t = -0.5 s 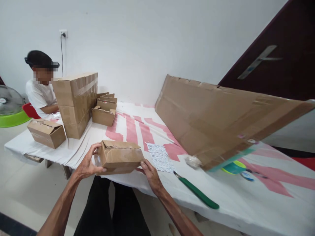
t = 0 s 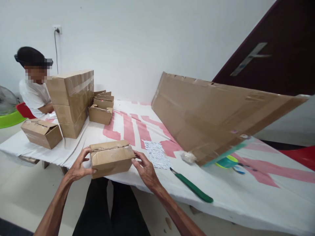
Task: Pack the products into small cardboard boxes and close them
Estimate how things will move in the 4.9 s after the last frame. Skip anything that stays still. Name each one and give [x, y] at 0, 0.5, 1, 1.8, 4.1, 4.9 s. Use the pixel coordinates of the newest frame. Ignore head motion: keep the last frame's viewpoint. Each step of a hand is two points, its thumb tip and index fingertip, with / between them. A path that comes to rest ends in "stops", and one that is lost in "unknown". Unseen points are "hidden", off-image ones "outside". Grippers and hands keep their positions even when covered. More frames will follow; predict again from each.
small cardboard box: [112, 159] [112, 159] [111, 158] [112, 156] [115, 151] [115, 154]
pink wipes pack with white bottle: hidden hidden hidden hidden [110, 149] [124, 135]
green-handled knife: [192, 186] [192, 186] [187, 181] [185, 182] [194, 187] [194, 187]
left hand: [96, 171]/[94, 152] [100, 164]/[98, 150] [98, 160]/[98, 144] [95, 148]/[95, 142] [100, 155]/[95, 135] [102, 158]/[95, 134]
right hand: [133, 158]/[131, 151] [158, 164]/[157, 161] [181, 179]/[177, 174] [179, 180]/[176, 175] [118, 152]/[111, 145] [134, 135]/[130, 124]

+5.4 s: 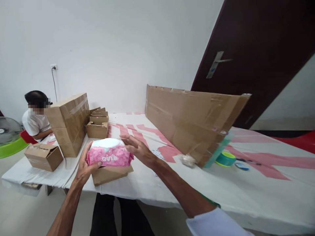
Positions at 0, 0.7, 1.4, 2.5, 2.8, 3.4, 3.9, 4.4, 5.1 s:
pink wipes pack with white bottle: [109, 153] [103, 141] [102, 137] [104, 125] [100, 124] [94, 134] [98, 140] [97, 142] [97, 138]
left hand: [101, 160]/[92, 141] [99, 142]/[97, 137] [98, 139]/[97, 139] [97, 132]/[94, 119] [93, 128]/[84, 113] [92, 135]/[85, 126] [97, 142]/[91, 135] [97, 146]/[92, 141] [100, 140]/[99, 138]
right hand: [124, 149]/[118, 140] [112, 135]/[113, 141] [110, 139]/[108, 134] [116, 127]/[114, 115] [113, 134]/[116, 115] [118, 154]/[121, 152] [121, 157]/[122, 156] [124, 154]/[126, 159] [127, 154]/[129, 160]

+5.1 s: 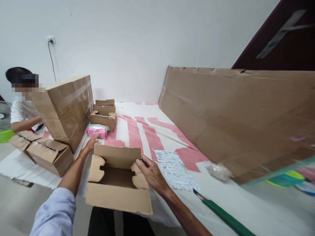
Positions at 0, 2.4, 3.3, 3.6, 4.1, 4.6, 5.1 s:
small cardboard box: [118, 178] [97, 154] [94, 147] [95, 141] [97, 137] [99, 131] [100, 128]
left hand: [100, 135]/[99, 132] [87, 170]/[81, 165] [101, 161]/[98, 163] [100, 153]/[96, 158] [105, 149]/[102, 153] [104, 143]/[99, 147] [105, 139]/[102, 144]
right hand: [135, 159]/[137, 166] [121, 164]/[118, 154] [189, 193]/[186, 185] [202, 201]/[201, 193] [203, 199]/[202, 194] [205, 199]/[206, 196] [206, 200]/[207, 196]

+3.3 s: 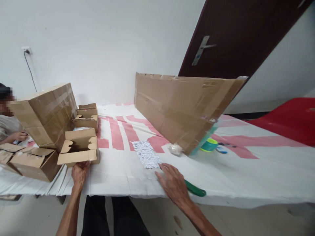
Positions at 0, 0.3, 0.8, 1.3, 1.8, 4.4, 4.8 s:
small cardboard box: [80, 148] [80, 143] [82, 139] [83, 134] [85, 132] [84, 126] [84, 126]
green-handled knife: [190, 187] [190, 187] [180, 181] [181, 180] [181, 180] hidden [177, 182]
left hand: [89, 161]/[87, 164] [87, 154]/[85, 160] [91, 150]/[89, 154] [90, 145]/[87, 149] [91, 141]/[89, 146] [75, 169]/[74, 158] [47, 172]/[40, 162]
right hand: [157, 172]/[156, 166] [166, 176]/[166, 171] [167, 174]/[167, 171] stops

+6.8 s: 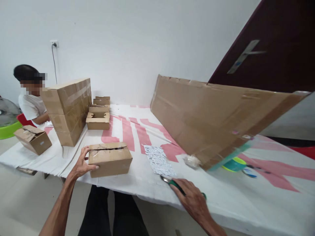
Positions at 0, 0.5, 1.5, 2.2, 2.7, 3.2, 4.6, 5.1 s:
green-handled knife: [183, 189] [162, 185] stops
small cardboard box: [110, 159] [111, 161] [111, 162] [111, 165] [114, 162] [116, 163] [106, 162] [109, 166]
left hand: [98, 167]/[95, 150] [95, 160]/[97, 151] [97, 168]/[94, 160] [90, 175]/[92, 151] [104, 177]/[98, 148] [103, 178]/[100, 151] [96, 175]/[91, 146] [98, 184]/[90, 149]
right hand: [171, 184]/[170, 181] [152, 181]/[149, 176] [128, 159]/[128, 148] [134, 168]/[134, 167] [141, 162]/[144, 162] [141, 165]/[144, 165] [125, 166]/[124, 159] [125, 165]/[125, 155]

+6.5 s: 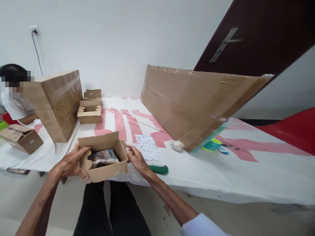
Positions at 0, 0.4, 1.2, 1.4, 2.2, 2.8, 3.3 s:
small cardboard box: [102, 158] [102, 161] [101, 156] [100, 155] [100, 154] [102, 150] [102, 150]
left hand: [85, 176]/[90, 148] [87, 174]/[81, 146] [86, 165]/[75, 142] [86, 164]/[74, 142] [86, 161]/[74, 140] [99, 167]/[108, 158] [98, 169]/[107, 158]
right hand: [125, 149]/[124, 147] [128, 149]/[127, 145] [130, 164]/[125, 156] [120, 166]/[114, 158] [118, 162]/[115, 166] [117, 163]/[114, 165] [119, 161]/[119, 165]

